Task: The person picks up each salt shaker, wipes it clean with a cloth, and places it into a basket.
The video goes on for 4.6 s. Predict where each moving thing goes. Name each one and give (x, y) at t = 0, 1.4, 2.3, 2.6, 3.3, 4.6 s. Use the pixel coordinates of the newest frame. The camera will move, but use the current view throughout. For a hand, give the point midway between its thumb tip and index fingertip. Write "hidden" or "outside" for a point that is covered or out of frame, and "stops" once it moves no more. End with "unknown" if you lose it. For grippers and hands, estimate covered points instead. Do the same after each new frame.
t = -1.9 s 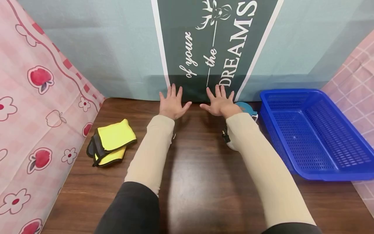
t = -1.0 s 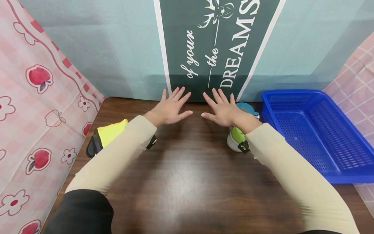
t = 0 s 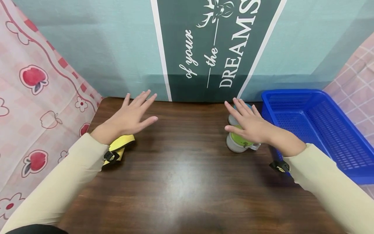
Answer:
left hand: (159, 106) (113, 123) (116, 132) stops
right hand: (230, 114) (259, 125) (263, 135) (265, 138) (266, 137) (263, 141)

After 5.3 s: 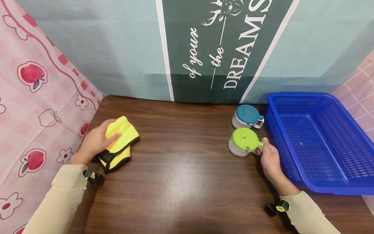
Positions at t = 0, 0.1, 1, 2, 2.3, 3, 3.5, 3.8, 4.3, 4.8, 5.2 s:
yellow cloth with black trim: (119, 143) (119, 143) (129, 139) (143, 137) (151, 141) (171, 149) (190, 158) (201, 158) (207, 158) (209, 155) (207, 155)
salt shaker with green lid: (243, 142) (243, 142) (236, 140) (220, 136) (216, 134) (210, 132) (210, 129) stops
left hand: (118, 128) (120, 127) (130, 123) (148, 122) (156, 125) (177, 139) (197, 152) (209, 152) (215, 150) (215, 146) (211, 145)
right hand: (268, 146) (268, 146) (262, 143) (244, 140) (240, 142) (232, 139) (231, 138) (230, 138) (228, 135) (226, 133) (230, 138)

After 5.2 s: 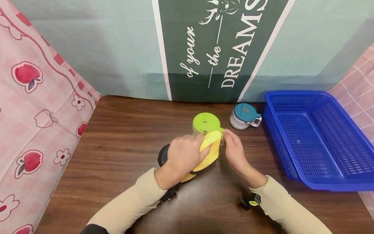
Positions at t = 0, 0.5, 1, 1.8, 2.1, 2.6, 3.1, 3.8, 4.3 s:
yellow cloth with black trim: (205, 154) (200, 154) (191, 151) (179, 142) (179, 142) (192, 149) (205, 152) (207, 151) (204, 151)
left hand: (209, 144) (204, 144) (191, 142) (178, 133) (179, 133) (193, 141) (209, 144) (211, 141) (206, 141)

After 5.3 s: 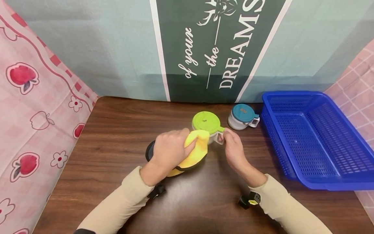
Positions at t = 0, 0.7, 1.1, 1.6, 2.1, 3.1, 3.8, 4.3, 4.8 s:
yellow cloth with black trim: (193, 151) (184, 148) (182, 145) (180, 141) (179, 137) (178, 134) (178, 136) (181, 137) (183, 135)
salt shaker with green lid: (206, 125) (207, 128) (206, 130) (205, 133) (203, 135) (206, 136) (208, 136) (206, 138) (205, 139)
left hand: (192, 141) (183, 137) (181, 134) (180, 131) (179, 126) (176, 123) (185, 121) (190, 124) (193, 122)

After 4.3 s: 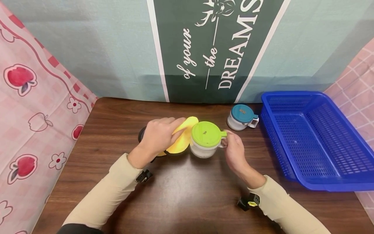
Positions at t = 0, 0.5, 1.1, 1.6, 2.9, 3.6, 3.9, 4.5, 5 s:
salt shaker with green lid: (205, 139) (204, 140) (202, 144) (201, 146) (200, 147) (201, 146) (203, 145) (207, 142) (209, 140)
left hand: (189, 125) (191, 123) (196, 121) (202, 122) (212, 125) (208, 122) (206, 121) (200, 120) (194, 122)
right hand: (232, 139) (230, 140) (229, 141) (226, 144) (221, 143) (226, 143) (228, 144) (233, 140) (233, 137)

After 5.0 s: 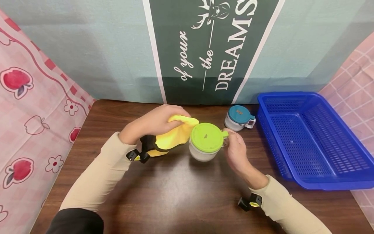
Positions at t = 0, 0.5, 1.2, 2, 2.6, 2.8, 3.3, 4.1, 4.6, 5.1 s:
yellow cloth with black trim: (171, 136) (167, 139) (170, 138) (174, 135) (178, 132) (180, 131) (184, 129) (192, 125) (194, 125) (187, 127)
left hand: (191, 123) (186, 126) (188, 125) (192, 119) (196, 115) (198, 115) (206, 114) (217, 119) (218, 120) (211, 118)

